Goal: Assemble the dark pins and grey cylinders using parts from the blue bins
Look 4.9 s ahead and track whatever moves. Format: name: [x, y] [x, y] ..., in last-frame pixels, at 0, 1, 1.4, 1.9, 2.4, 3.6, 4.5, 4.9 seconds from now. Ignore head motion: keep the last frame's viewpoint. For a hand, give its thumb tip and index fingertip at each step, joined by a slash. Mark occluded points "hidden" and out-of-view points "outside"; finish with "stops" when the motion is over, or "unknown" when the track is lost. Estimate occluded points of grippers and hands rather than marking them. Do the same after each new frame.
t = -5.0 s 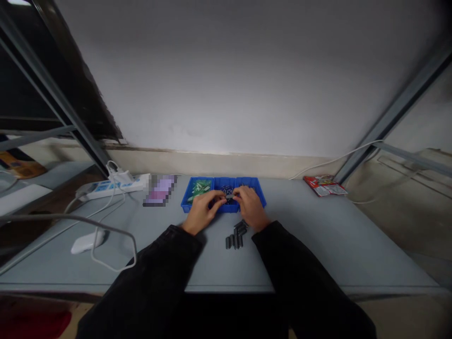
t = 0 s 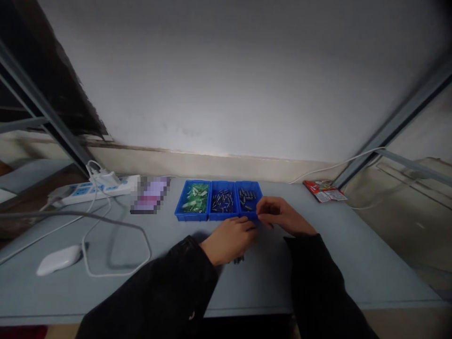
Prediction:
grey cylinder: [259, 215] [227, 204] stops
left hand: [253, 241]/[253, 241] [228, 207]/[226, 208] [229, 206]/[227, 203] stops
right hand: [257, 218]/[258, 216] [229, 206]/[226, 207] [231, 202]/[227, 205] [234, 203]/[226, 200] [232, 204]/[227, 202] [231, 204]/[226, 200] [232, 204]/[227, 202] [234, 201]/[230, 201]

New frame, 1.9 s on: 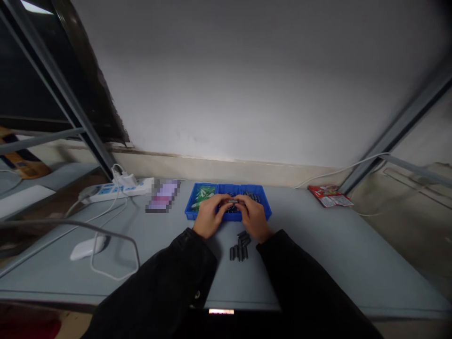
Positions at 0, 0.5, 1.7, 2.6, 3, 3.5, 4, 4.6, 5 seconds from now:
grey cylinder: [232, 201] [234, 201] [233, 201] [234, 201] [234, 202] [241, 226] [242, 230] stops
left hand: [231, 203]/[233, 199] [232, 203]/[233, 201] [231, 202]/[233, 200] [232, 203]/[234, 201] [233, 203]/[233, 200] [244, 227]/[244, 228] [245, 236]/[246, 232] [244, 235]/[243, 233] [242, 233]/[241, 232]
right hand: [239, 202]/[232, 200] [237, 203]/[233, 202] [236, 204]/[232, 200] [237, 203]/[233, 202] [239, 200]/[235, 201] [261, 191]/[259, 190] [255, 196]/[250, 195] [251, 198]/[245, 199] [248, 200]/[243, 201]

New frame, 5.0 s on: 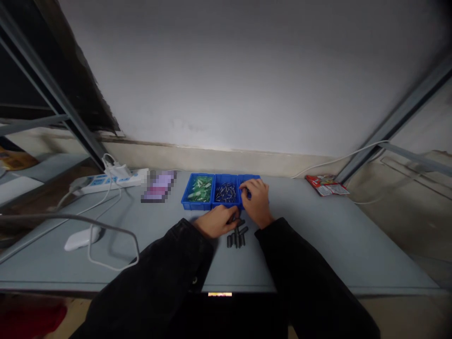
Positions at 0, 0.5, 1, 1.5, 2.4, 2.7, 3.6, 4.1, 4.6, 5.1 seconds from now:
grey cylinder: [246, 192] [237, 197] [230, 197] stops
left hand: [239, 222]/[238, 222] [235, 211]/[237, 211] [227, 196]/[224, 190] [232, 201]/[231, 191] [230, 197]/[225, 186] stops
right hand: [245, 190]/[240, 191] [239, 194]/[233, 195] [229, 205]/[223, 193] [234, 202]/[229, 194] [231, 200]/[226, 194] stops

